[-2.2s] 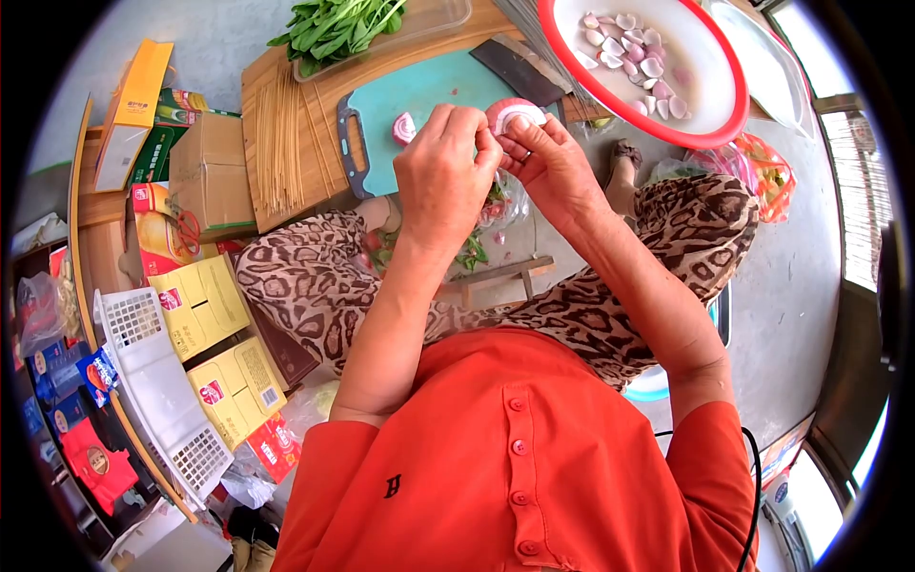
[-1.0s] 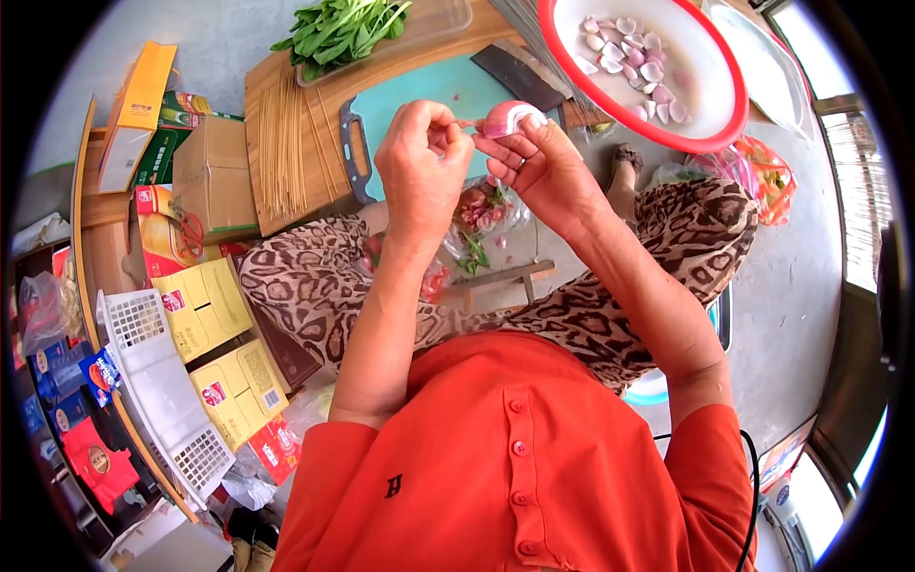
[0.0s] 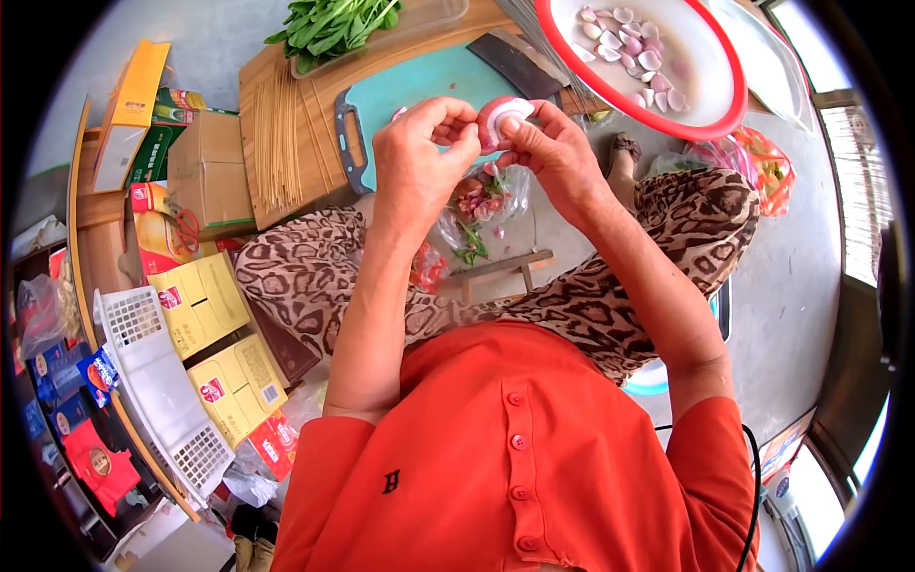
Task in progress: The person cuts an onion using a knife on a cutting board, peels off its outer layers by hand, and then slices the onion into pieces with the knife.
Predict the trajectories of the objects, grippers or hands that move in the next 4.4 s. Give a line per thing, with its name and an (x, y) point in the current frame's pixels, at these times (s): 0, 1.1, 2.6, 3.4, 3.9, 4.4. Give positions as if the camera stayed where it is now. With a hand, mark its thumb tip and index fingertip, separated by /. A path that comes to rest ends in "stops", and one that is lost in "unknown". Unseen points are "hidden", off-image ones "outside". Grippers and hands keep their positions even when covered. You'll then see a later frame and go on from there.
left hand: (472, 130)/(470, 113) (446, 119)/(440, 114) (477, 128)/(475, 117) (466, 121)/(468, 116) (456, 118)/(450, 112) (442, 121)/(438, 113)
right hand: (507, 117)/(501, 116) (521, 104)/(495, 114) (508, 118)/(512, 112) (509, 117)/(506, 110) (510, 119)/(480, 126) (527, 108)/(487, 115)

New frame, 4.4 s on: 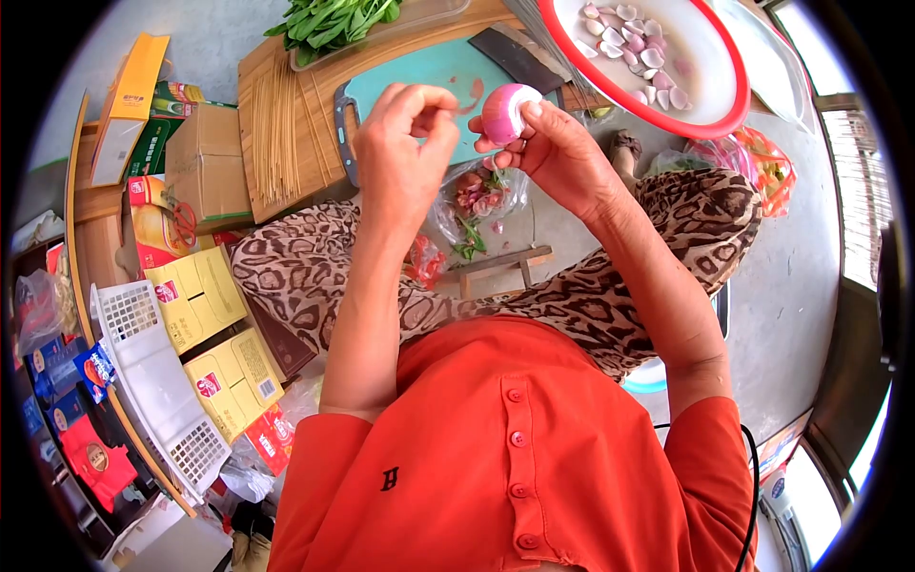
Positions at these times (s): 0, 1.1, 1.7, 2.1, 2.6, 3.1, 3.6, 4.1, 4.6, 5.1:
red onion piece: (509, 113) (509, 117) (504, 118) (515, 116) (488, 156) (445, 175) (396, 168) (381, 170) (404, 130) (438, 113)
left hand: (443, 114)/(439, 105) (480, 128)/(471, 115) (468, 124)/(468, 117) (436, 115)/(431, 114) (485, 182)/(465, 146) (428, 178)/(438, 162) (377, 178)/(392, 157) (362, 178)/(381, 157) (382, 136)/(401, 118) (413, 113)/(429, 105)
right hand: (530, 102)/(489, 108) (517, 113)/(500, 104) (515, 115)/(496, 106) (532, 107)/(494, 103) (490, 150)/(490, 154) (459, 173)/(457, 159) (487, 159)/(465, 146) (494, 172)/(481, 169) (482, 182)/(469, 162) (539, 113)/(527, 91)

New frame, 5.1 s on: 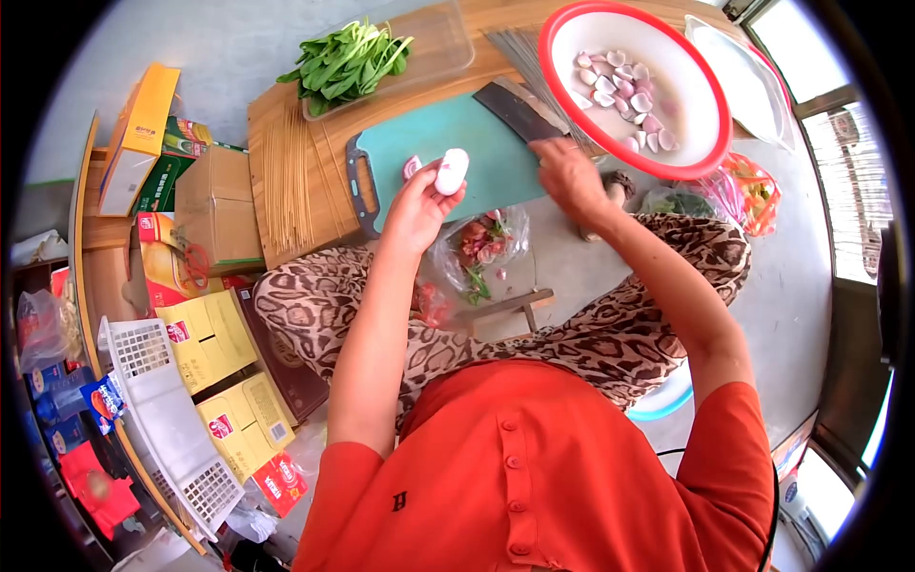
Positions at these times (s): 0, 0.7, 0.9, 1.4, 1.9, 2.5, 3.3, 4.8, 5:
cleaver with wooden handle: (529, 122) (518, 126) (519, 144) (505, 157) (505, 158) (504, 159) (501, 156) (468, 158) (461, 163)
red onion piece: (452, 170) (489, 152) (489, 153) (486, 153) (486, 153) (487, 153) (489, 152) hidden (464, 167)
red onion piece: (412, 167) (412, 167) (412, 167) (412, 167) (412, 167) (412, 167) (412, 167) (414, 169) (434, 162)
left hand: (430, 170)/(443, 162) (481, 162)/(468, 143) (481, 165)/(471, 150) (479, 165)/(473, 155) (480, 160)/(473, 155) (481, 160)/(474, 152) (478, 161)/(474, 152) (419, 177)/(403, 171) (432, 169)/(418, 162)
right hand: (543, 167)/(532, 146) (544, 171)/(544, 141) (547, 198)/(547, 178) (537, 205)/(538, 191) (538, 205)/(539, 190) (533, 207)/(537, 194) (527, 203)/(531, 188) (506, 198)/(506, 178) (503, 201)/(496, 182)

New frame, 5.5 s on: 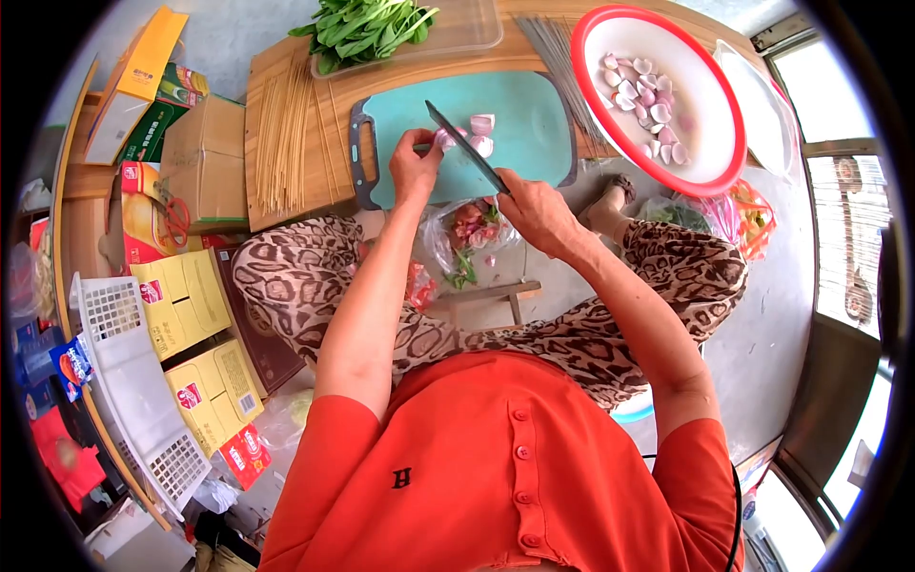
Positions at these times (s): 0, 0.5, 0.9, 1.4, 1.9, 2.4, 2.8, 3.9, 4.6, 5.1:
cleaver with wooden handle: (470, 152) (468, 153) (468, 153) (461, 149) (461, 150) (517, 102) (541, 127) (546, 160) (518, 192) (516, 193)
red onion piece: (448, 137) (446, 137) (447, 137) (446, 137) (441, 140) (419, 137) stops
red onion piece: hidden hidden hidden hidden (457, 131) (457, 131) (452, 116) (514, 96) stops
left hand: (440, 140)/(431, 136) (442, 137)/(430, 137) (443, 138)/(431, 136) (442, 137)/(431, 137) (438, 142)/(431, 139) (412, 153)/(409, 143) (442, 135)/(443, 112) (490, 150)/(487, 132) (481, 167)/(469, 164) (477, 169)/(465, 162)
right hand: (503, 197)/(502, 177) (501, 200)/(500, 180) (499, 200)/(500, 180) (491, 201)/(500, 188) (480, 209)/(493, 187) (538, 158)/(543, 131) (556, 178)/(553, 174) (561, 205)/(561, 210) (551, 253)/(550, 221) (551, 253)/(549, 222)

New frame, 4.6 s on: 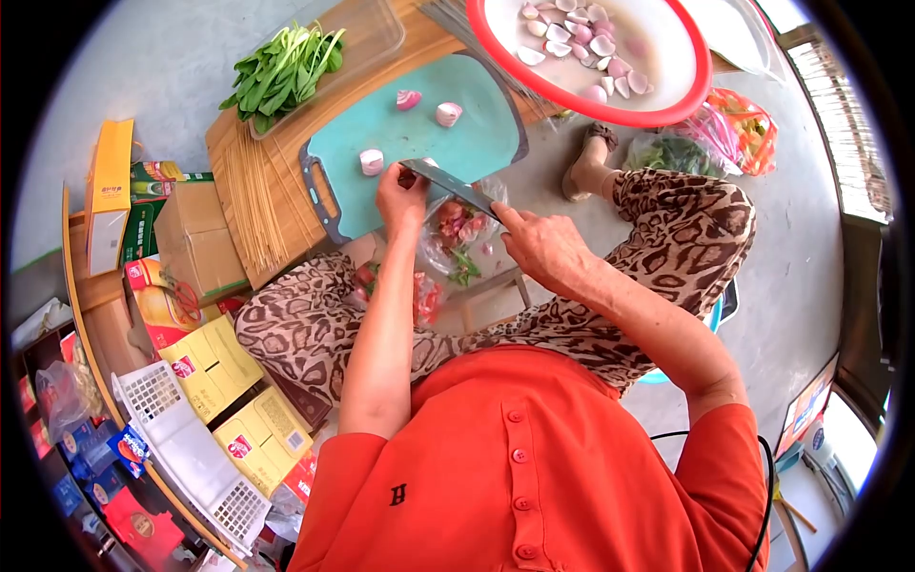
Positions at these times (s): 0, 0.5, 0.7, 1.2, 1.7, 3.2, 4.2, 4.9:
cleaver with wooden handle: (457, 189) (458, 190) (459, 189) (455, 184) (456, 158) (423, 191) stops
red onion piece: (426, 166) (425, 166) (425, 166) (425, 171) (424, 175) (407, 99) stops
red onion piece: (372, 162) (372, 162) (372, 162) (372, 162) (372, 162) (391, 175) (386, 177) (381, 179)
left hand: (427, 170)/(416, 171) (425, 173)/(413, 170) (424, 173)/(414, 171) (422, 172)/(415, 170) (424, 178)/(415, 169) (395, 179)/(387, 173) stops
right hand: (512, 241)/(502, 208) (513, 241)/(504, 208) (514, 238)/(504, 208) (506, 226)/(497, 202) (500, 204)/(495, 181) (478, 235)/(468, 205) (479, 230)/(477, 214) (477, 231)/(468, 202)

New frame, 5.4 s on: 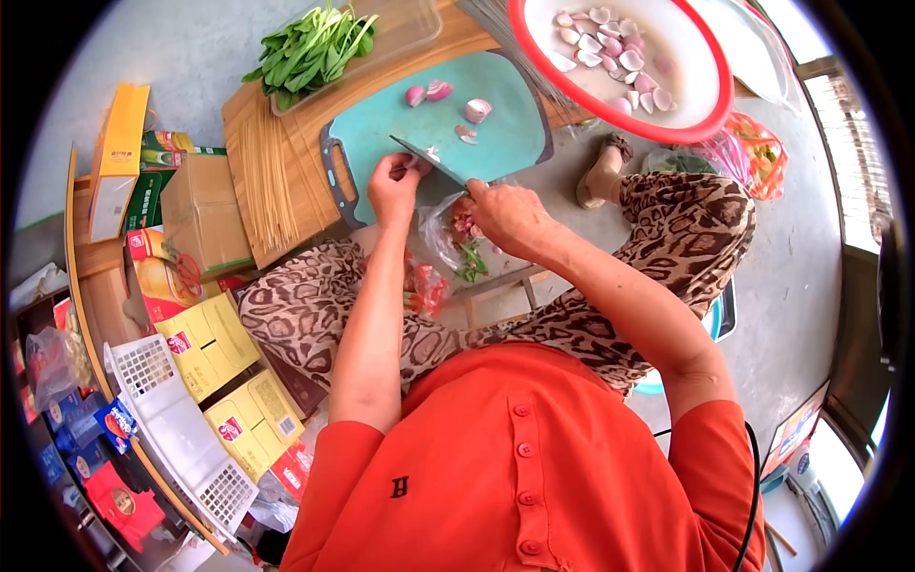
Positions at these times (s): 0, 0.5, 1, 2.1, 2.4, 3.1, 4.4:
cleaver with wooden handle: (436, 164) (521, 121) (527, 125) (449, 173) (449, 174) (449, 172) (502, 130)
red onion piece: (416, 164) (362, 167) stops
red onion piece: (478, 110) (478, 110) (464, 110) (415, 155) (418, 154) hidden (414, 93)
left hand: (416, 163)/(411, 160) (465, 110)/(473, 87) (470, 122)/(460, 98) (418, 163)/(411, 152) (419, 160)/(413, 153) unknown
right hand: (482, 209)/(484, 202) (546, 181)/(547, 162) (552, 180)/(551, 168) (493, 229)/(501, 206) (490, 230)/(502, 208) (487, 228)/(500, 208) (533, 182)/(533, 167)

